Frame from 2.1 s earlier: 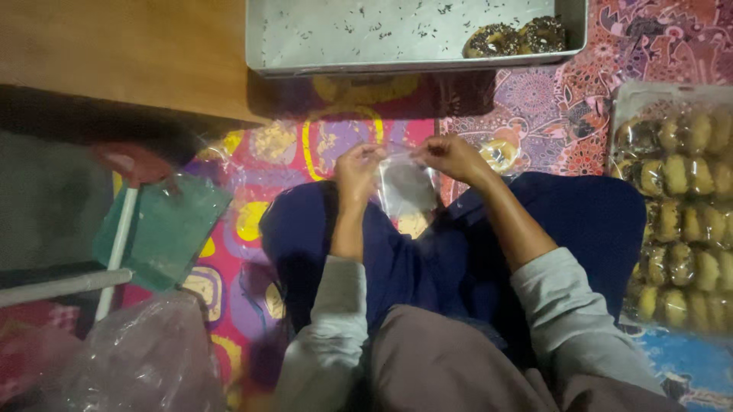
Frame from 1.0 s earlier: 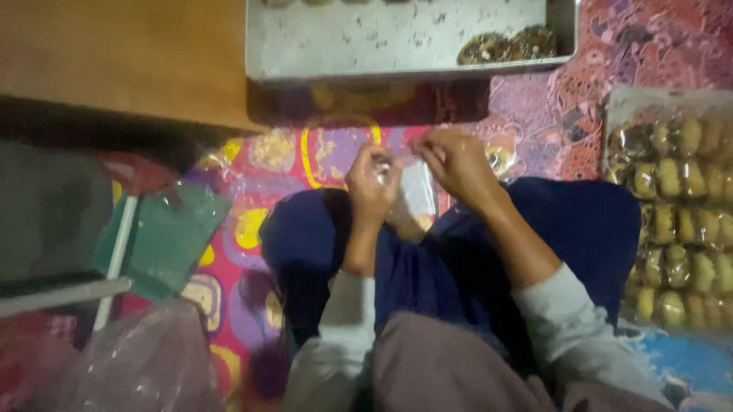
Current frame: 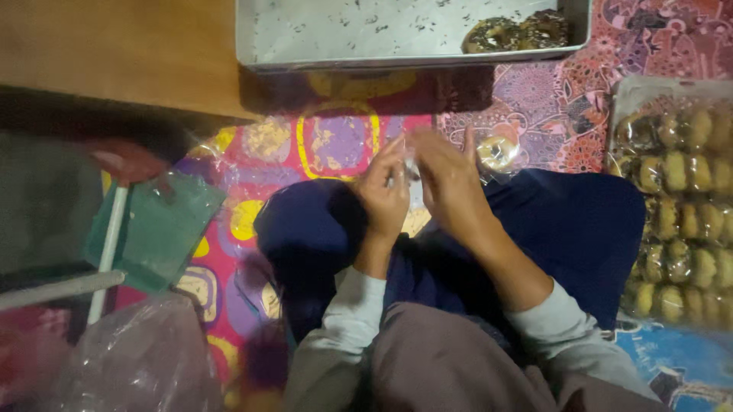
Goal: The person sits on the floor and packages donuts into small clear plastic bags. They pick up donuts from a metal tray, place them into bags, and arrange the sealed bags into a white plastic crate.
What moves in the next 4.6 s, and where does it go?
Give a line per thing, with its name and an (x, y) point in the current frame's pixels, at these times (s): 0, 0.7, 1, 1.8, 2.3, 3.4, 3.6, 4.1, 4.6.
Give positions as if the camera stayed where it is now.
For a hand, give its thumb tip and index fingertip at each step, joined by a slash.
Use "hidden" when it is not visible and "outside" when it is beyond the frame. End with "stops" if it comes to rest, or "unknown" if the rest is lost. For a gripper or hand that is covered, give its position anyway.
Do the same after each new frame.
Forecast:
small clear plastic bag: (410, 162) (420, 112) (388, 145) (372, 142) (385, 128) (327, 289) (310, 289) (333, 282) (307, 285)
chocolate sprinkle donut: (493, 37) (493, 37) (493, 37) (487, 13) (376, 125) (325, 303) (309, 300) (336, 292) (305, 292)
left hand: (400, 160)/(401, 152) (390, 141)/(391, 107) (371, 121)/(369, 112) (355, 130)/(362, 119) (357, 135)/(365, 106) (288, 274)/(300, 263) (295, 272)/(298, 261) (313, 278)/(314, 270) (287, 294)/(276, 282)
right hand: (418, 170)/(406, 147) (411, 162)/(403, 125) (466, 77)/(470, 36) (491, 50)/outside (384, 157)/(392, 109) (336, 221)/(332, 208) (312, 257)/(303, 250) (339, 244)/(325, 226) (335, 285)/(323, 264)

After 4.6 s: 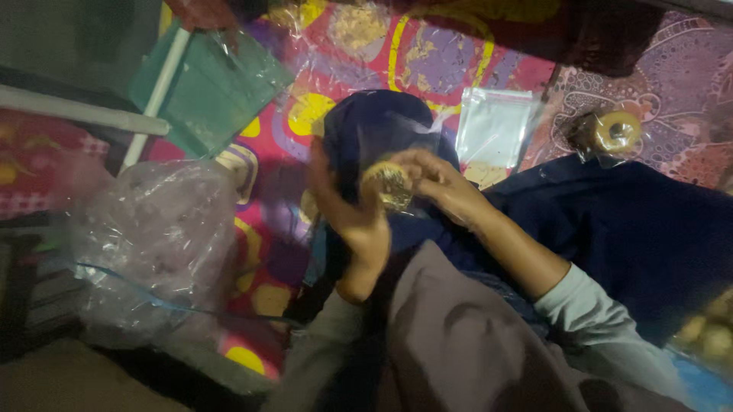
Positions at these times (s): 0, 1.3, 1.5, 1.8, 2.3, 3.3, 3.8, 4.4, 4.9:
small clear plastic bag: (389, 177) (384, 166) (388, 169) (392, 159) (678, 95) (726, 96) outside stops
chocolate sprinkle donut: (387, 183) (376, 169) (382, 169) (385, 161) (686, 92) (728, 96) outside stops
bagged donut: (616, 132) (616, 132) (616, 132) (616, 132) (619, 119) (625, 95) (712, 110) outside outside
small clear plastic bag: hidden hidden hidden hidden hidden hidden hidden (718, 151) (538, 151)
left hand: (376, 178)/(362, 162) (345, 178)/(350, 181) (355, 183)/(356, 186) (364, 179)/(362, 183) (598, 104)/(599, 88) (606, 104)/(594, 79) (660, 104)/(683, 76) outside (557, 100)/(549, 105)
right hand: (407, 190)/(397, 165) (420, 160)/(420, 166) (420, 164)/(426, 175) (469, 208)/(449, 176) (687, 96)/(656, 100) outside outside outside outside

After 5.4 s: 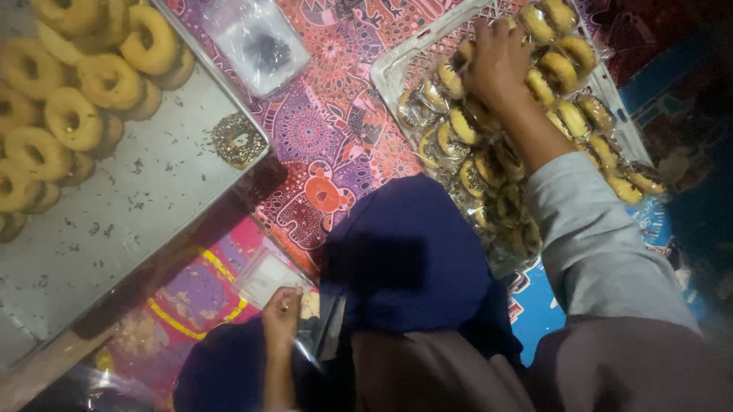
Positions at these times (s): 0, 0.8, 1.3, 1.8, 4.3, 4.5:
right hand: (472, 57)/(483, 21) (432, 102)/(441, 75) (423, 124)/(419, 99) unknown

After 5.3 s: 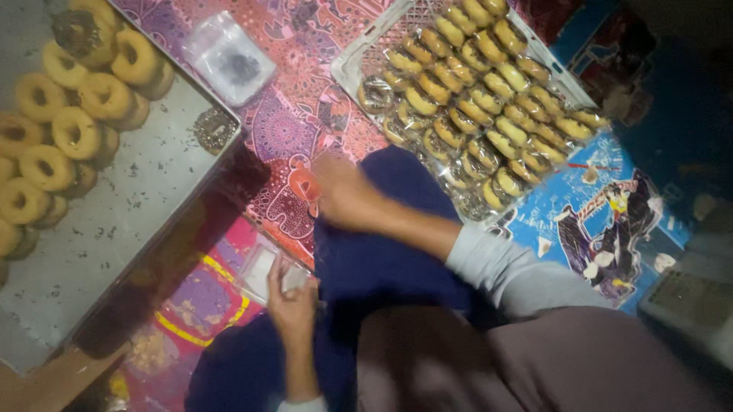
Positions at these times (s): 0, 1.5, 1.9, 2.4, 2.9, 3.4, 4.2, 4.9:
small clear plastic bag: (307, 295) (290, 308) (296, 311) (298, 313) (302, 322) (303, 319) (304, 317) (306, 312)
left hand: (311, 285)/(283, 261) (274, 287)/(275, 285) (278, 287)/(280, 283) (292, 289)/(287, 284) (296, 288)/(290, 284) (300, 289)/(293, 283) (303, 289)/(297, 282) (305, 287)/(300, 278)
right hand: (321, 193)/(305, 163) (496, 16)/(502, 22) (534, 25)/(543, 27) (495, 68)/(526, 37) (464, 115)/(477, 83) (420, 166)/(417, 131) (483, 204)/(499, 178) (506, 186)/(507, 192)

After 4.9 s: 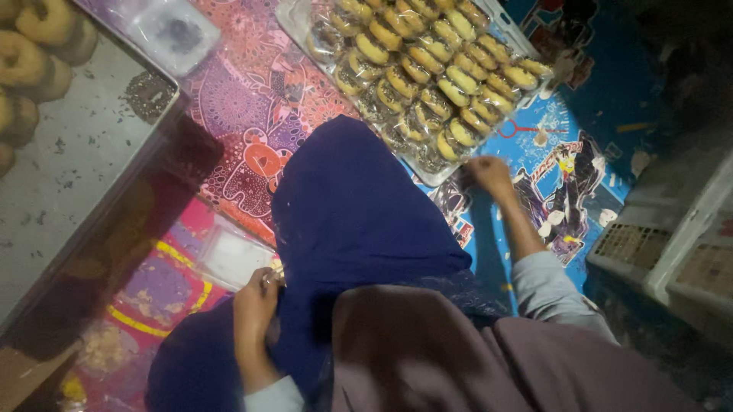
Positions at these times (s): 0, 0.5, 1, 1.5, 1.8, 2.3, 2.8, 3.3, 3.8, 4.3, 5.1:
bagged donut: (535, 68) (522, 65) (520, 55) (520, 55) (520, 55) (520, 55) (520, 55) (520, 55) (520, 55) (536, 57) hidden
left hand: (273, 275)/(267, 266) (275, 277)/(270, 274) (278, 275)/(273, 272) (280, 279)/(273, 274) (278, 278)/(274, 274) (278, 279)/(272, 273) (279, 279)/(272, 274) (279, 281)/(274, 277) (280, 279)/(276, 276) (281, 282)/(274, 279) (276, 286)/(273, 282)
right hand: (468, 157)/(470, 163) (524, 63)/(518, 58) (531, 93)/(503, 99) (516, 116)/(485, 122) (498, 139)/(475, 143) (428, 177)/(463, 153) (421, 178)/(456, 154) (434, 164)/(469, 142) (436, 161)/(449, 128) (519, 74)/(526, 63) (485, 70)/(502, 44)

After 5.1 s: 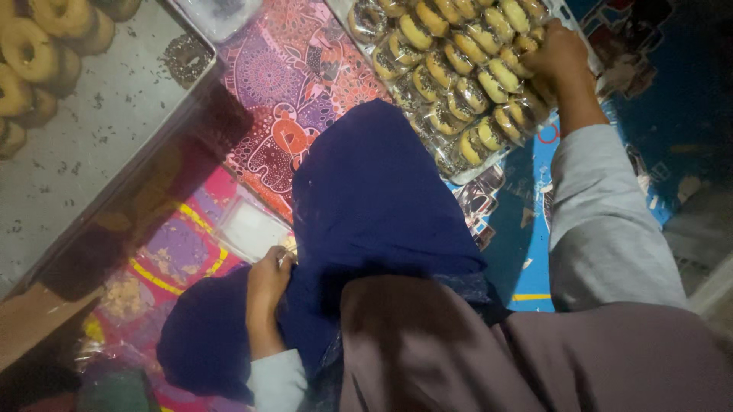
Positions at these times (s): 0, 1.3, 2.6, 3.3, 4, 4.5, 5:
small clear plastic bag: (289, 275) (256, 300) (183, 296) (198, 290) (162, 277) (153, 271) (161, 265)
chocolate sprinkle donut: (188, 59) (188, 59) (188, 59) (188, 59) (188, 59) (162, 63) (155, 61)
left hand: (288, 255)/(284, 251) (219, 292)/(212, 270) (158, 304)/(126, 318) (184, 276)/(178, 266) (174, 294)/(155, 301) (109, 276)/(107, 272) (127, 272)/(125, 265)
right hand: (529, 57)/(551, 30) (255, 290)/(246, 273) (180, 256)/(181, 248) (170, 287)/(157, 287) (165, 282)/(125, 268) (127, 98)/(109, 35) (163, 103)/(116, 27)

